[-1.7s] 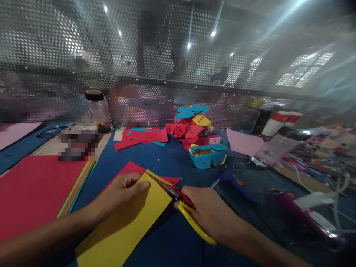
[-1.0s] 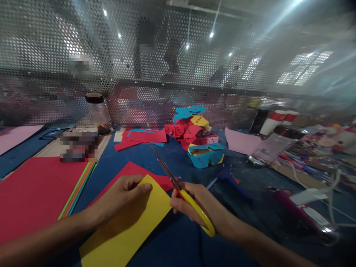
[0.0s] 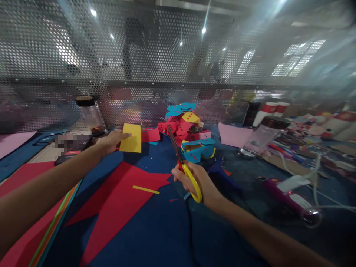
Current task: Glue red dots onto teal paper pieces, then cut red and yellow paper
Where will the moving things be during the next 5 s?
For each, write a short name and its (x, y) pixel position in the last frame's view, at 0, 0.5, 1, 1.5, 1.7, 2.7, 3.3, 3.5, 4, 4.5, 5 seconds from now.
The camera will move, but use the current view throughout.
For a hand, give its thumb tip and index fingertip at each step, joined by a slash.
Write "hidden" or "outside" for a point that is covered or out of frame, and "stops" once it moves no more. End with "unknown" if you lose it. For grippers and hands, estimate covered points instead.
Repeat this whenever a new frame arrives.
scissors with yellow and red handles: (181, 162) (177, 167) (175, 177) (173, 171) (171, 172) (171, 173) (168, 178) (169, 177) (169, 183) (173, 180) (173, 183)
thin yellow paper strip: (146, 190) (146, 190) (146, 190) (147, 191) (147, 193) (147, 193) (148, 194) (148, 194) (152, 194) (143, 183) (133, 173)
left hand: (136, 135)/(133, 135) (134, 182)/(140, 181) (133, 187)/(136, 191) (143, 193)/(148, 199) (141, 191)/(142, 202) (144, 195)/(141, 201) (153, 194)/(146, 197) (154, 194)/(145, 198) (158, 193)/(154, 195) (156, 182)/(152, 188) (145, 169)/(143, 174)
right hand: (170, 170)/(175, 176) (167, 177)/(174, 182) (164, 184)/(170, 188) (161, 177)/(163, 188) (159, 182)/(163, 189) (159, 184)/(164, 188) (153, 190)/(161, 191) (154, 190)/(161, 197) (155, 192)/(160, 194) (165, 188)/(167, 188) (172, 185)/(178, 187)

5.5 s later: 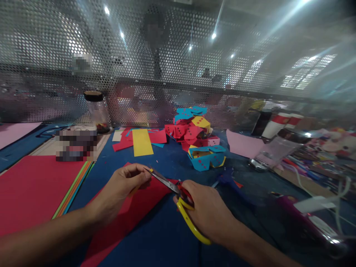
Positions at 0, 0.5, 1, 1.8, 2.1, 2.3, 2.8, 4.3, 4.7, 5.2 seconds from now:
thin yellow paper strip: (141, 182) (140, 184) (140, 185) (141, 184) (141, 184) (141, 183) (144, 177) (147, 174) stops
right hand: (178, 198)/(186, 201) (181, 202)/(187, 201) (182, 198)/(187, 199) (182, 197)/(188, 199) (183, 197)/(188, 199) (182, 197)/(188, 199) (180, 196)/(186, 196) (185, 192)/(189, 195) (185, 192)/(189, 195) (182, 194)/(187, 192)

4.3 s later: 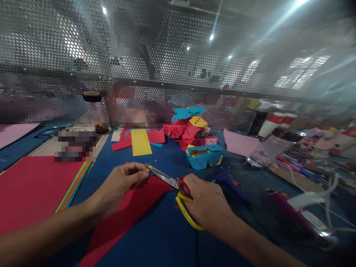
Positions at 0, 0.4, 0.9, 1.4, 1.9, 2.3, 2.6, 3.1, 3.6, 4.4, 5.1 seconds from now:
right hand: (183, 190)/(187, 192) (182, 190)/(187, 193) (180, 191)/(185, 190) (176, 193)/(185, 196) (179, 196)/(186, 197) (181, 198)/(184, 196) (181, 197)/(184, 195) (176, 192)/(183, 193) (181, 195)/(186, 195) (181, 191)/(187, 194) (177, 193)/(183, 192)

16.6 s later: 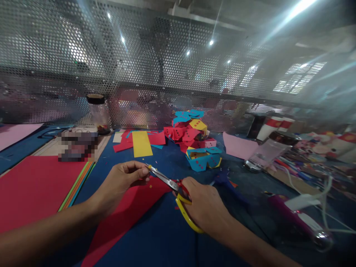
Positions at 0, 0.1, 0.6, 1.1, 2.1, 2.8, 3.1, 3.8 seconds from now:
right hand: (181, 196)/(185, 195) (182, 195)/(185, 194) (182, 193)/(186, 194) (178, 189)/(184, 189) (181, 191)/(184, 192) (179, 196)/(184, 196) (180, 197)/(185, 196) (182, 196)/(186, 195)

